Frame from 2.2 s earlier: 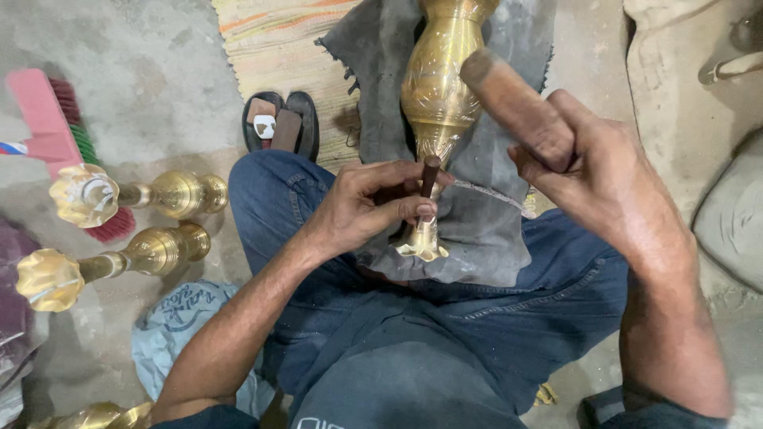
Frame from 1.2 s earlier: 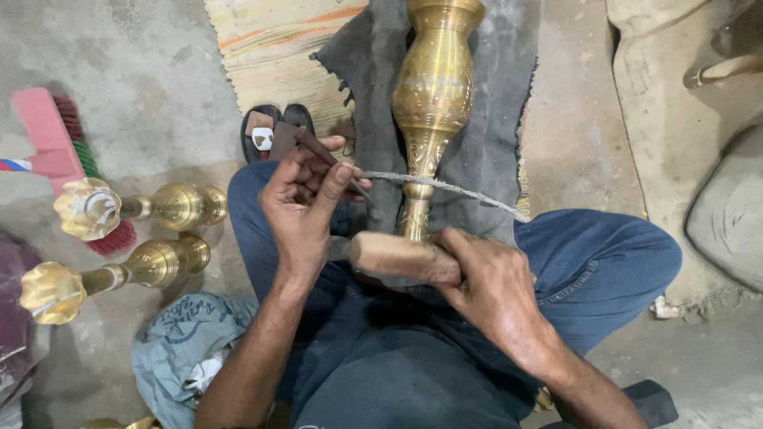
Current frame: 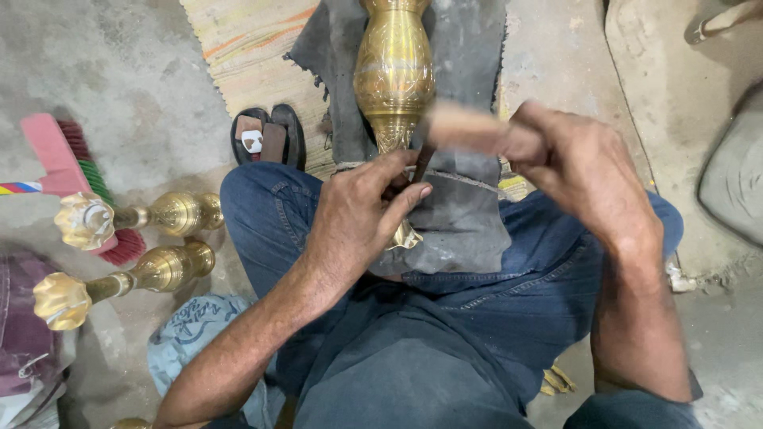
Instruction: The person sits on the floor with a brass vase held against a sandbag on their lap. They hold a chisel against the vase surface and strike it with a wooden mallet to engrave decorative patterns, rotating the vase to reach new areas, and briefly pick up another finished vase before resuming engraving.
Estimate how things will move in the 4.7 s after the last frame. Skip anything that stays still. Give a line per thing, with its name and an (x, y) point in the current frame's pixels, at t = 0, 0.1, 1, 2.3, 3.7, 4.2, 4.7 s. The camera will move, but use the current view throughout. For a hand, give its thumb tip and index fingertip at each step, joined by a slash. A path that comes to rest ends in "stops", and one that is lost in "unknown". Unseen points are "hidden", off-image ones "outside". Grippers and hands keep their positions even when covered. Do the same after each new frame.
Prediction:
wooden mallet stick: (495, 135) (499, 126) (497, 101) (473, 127) (468, 87) (469, 126) (457, 115)
dark metal chisel: (421, 167) (421, 167) (419, 168) (407, 168) (396, 170) stops
left hand: (427, 191)/(417, 158) (426, 193)/(417, 163) (424, 193)/(415, 161) (410, 196)/(407, 165) (402, 195)/(405, 165) (401, 195)/(402, 173) (392, 196)/(402, 167)
right hand: (509, 158)/(525, 127) (506, 155)/(526, 127) (502, 162)/(511, 128) (489, 153)/(501, 121) (490, 149)/(500, 109) (492, 140)/(500, 107) (482, 139)/(492, 102)

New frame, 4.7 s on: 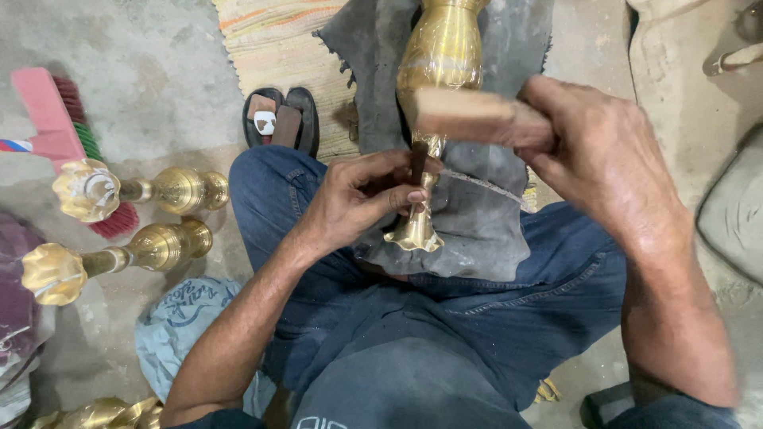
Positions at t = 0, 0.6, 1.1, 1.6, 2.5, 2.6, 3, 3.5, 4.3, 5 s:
wooden mallet stick: (495, 120) (500, 134) (511, 116) (525, 115) (524, 136) (539, 121) (532, 126) (542, 107) (553, 75) (514, 118)
dark metal chisel: (417, 169) (413, 177) (436, 151) (460, 149) (457, 153) (461, 147) (457, 152) (451, 149) (446, 150) (439, 153)
left hand: (417, 196)/(429, 167) (414, 205)/(425, 175) (439, 180)/(439, 141) (463, 179)/(455, 146) (457, 182)/(453, 147) (456, 179)/(457, 146) (456, 180)/(451, 144) (448, 182)/(444, 143) (444, 181)/(451, 141) (438, 177)/(441, 151)
right hand: (517, 147)/(533, 111) (519, 149)/(535, 117) (535, 141)/(539, 95) (540, 146)/(557, 112) (538, 161)/(562, 134) (539, 153)/(572, 135) (541, 149)/(565, 121) (541, 155)/(566, 128) (537, 144)/(563, 108) (536, 131)/(569, 111)

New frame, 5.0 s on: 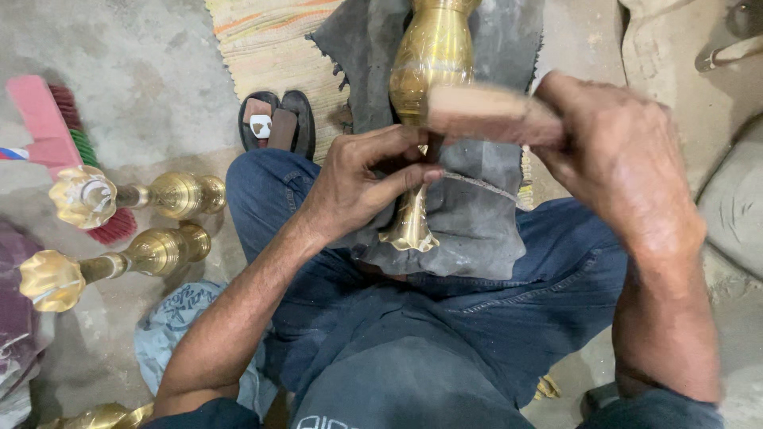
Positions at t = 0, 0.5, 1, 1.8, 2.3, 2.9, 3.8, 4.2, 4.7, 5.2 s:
wooden mallet stick: (507, 117) (507, 97) (521, 60) (502, 80) (491, 83) (457, 20) (526, 96) (552, 75) (551, 69) (515, 115)
dark metal chisel: (433, 154) (429, 148) (423, 148) (414, 154) (412, 155) (341, 142) (446, 145) (444, 145) stops
left hand: (432, 178)/(435, 151) (429, 177)/(436, 142) (426, 176)/(432, 141) (417, 178)/(427, 148) (414, 183)/(423, 153) (356, 152)/(349, 128) (447, 176)/(444, 140) (445, 174)/(443, 144) (441, 174)/(440, 142) (439, 180)/(436, 151)
right hand: (529, 129)/(560, 109) (527, 124)/(556, 95) (523, 127)/(547, 92) (521, 115)/(545, 81) (525, 126)/(530, 89) (444, 121)/outside (548, 131)/(555, 77) (546, 138)/(569, 106) (544, 142)/(567, 103) (545, 134)/(568, 106)

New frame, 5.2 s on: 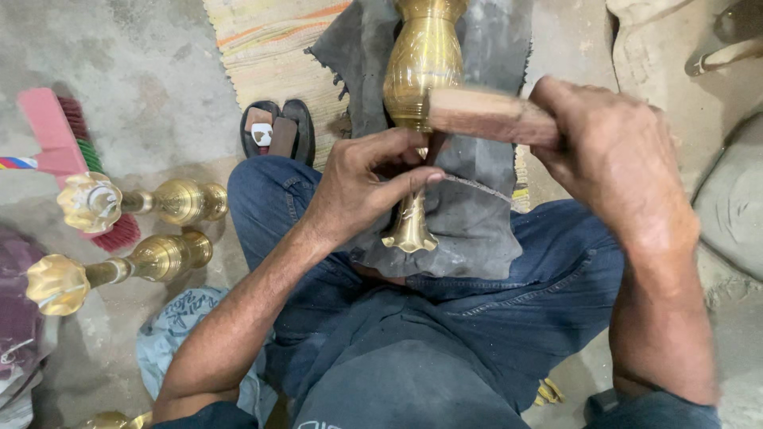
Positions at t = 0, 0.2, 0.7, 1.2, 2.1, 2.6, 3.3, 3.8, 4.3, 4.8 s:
wooden mallet stick: (507, 118) (512, 94) (514, 110) (507, 62) (480, 97) (493, 116) (505, 114) (497, 117) (491, 137) (492, 134)
dark metal chisel: (434, 150) (431, 150) (423, 150) (418, 150) (412, 152) (406, 160) (431, 171) stops
left hand: (435, 182)/(432, 154) (432, 181)/(440, 144) (427, 182)/(434, 144) (423, 180)/(427, 148) (416, 182)/(424, 151) (416, 187)/(421, 157) (435, 202)/(425, 168) (434, 201)/(423, 171) stops
right hand: (537, 135)/(557, 108) (530, 128)/(553, 104) (528, 116)/(547, 90) (520, 110)/(548, 79) (521, 114)/(533, 86) (517, 122)/(527, 89) (524, 143)/(537, 107) (508, 152)/(526, 123) (511, 161)/(522, 123) (509, 158)/(519, 120)

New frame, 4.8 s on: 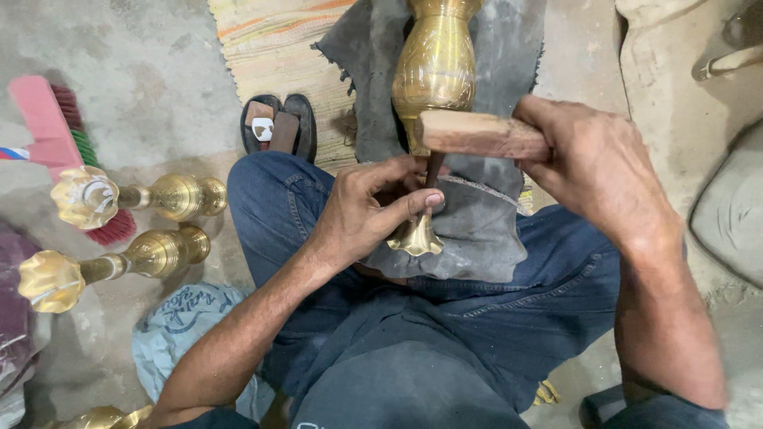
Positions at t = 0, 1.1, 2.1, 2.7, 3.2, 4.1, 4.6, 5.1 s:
wooden mallet stick: (501, 136) (499, 94) (500, 132) (459, 14) (510, 39) (514, 149) (514, 122) (507, 148)
dark metal chisel: (433, 173) (425, 173) (423, 177) (354, 161) (447, 176) (441, 174) stops
left hand: (436, 200)/(434, 174) (428, 201)/(434, 174) (424, 204)/(430, 177) (368, 171)/(367, 145) (451, 201)/(445, 163) (446, 200)/(434, 170) (446, 199)/(436, 165) (440, 202)/(428, 175)
right hand: (517, 161)/(529, 123) (511, 146)/(527, 117) (520, 140)/(520, 105) (438, 96)/outside (471, 102)/(525, 29) (531, 166)/(544, 138) (522, 166)/(541, 140) (526, 171)/(536, 136)

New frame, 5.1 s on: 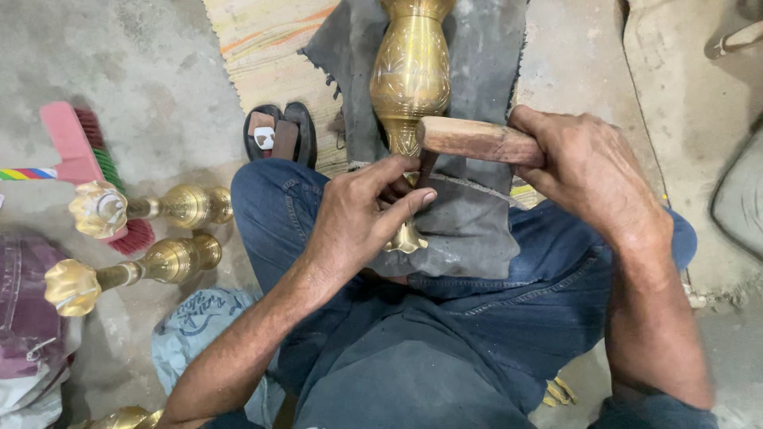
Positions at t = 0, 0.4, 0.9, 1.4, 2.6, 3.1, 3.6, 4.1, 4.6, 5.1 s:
wooden mallet stick: (495, 142) (489, 141) (493, 114) (487, 138) (507, 117) (516, 112) (505, 114) (508, 113) (496, 123) (497, 118)
dark metal chisel: (424, 172) (424, 172) (420, 169) (416, 173) (435, 153) (435, 149) (432, 148) (427, 149) (421, 155) (420, 154)
left hand: (429, 199)/(417, 173) (428, 199)/(413, 176) (425, 196)/(415, 164) (421, 198)/(410, 169) (436, 183)/(428, 148) (435, 183)/(428, 147) (434, 180)/(432, 138) (429, 181)/(427, 144) (424, 182)/(416, 145) (423, 179)/(418, 145)
right hand: (516, 164)/(523, 129) (510, 159)/(513, 117) (510, 155)/(524, 126) (509, 154)/(520, 121) (523, 146)/(531, 105) (522, 150)/(551, 126) (532, 148)/(548, 118) (521, 143)/(545, 117) (523, 145)/(544, 112) (520, 137)/(537, 104)

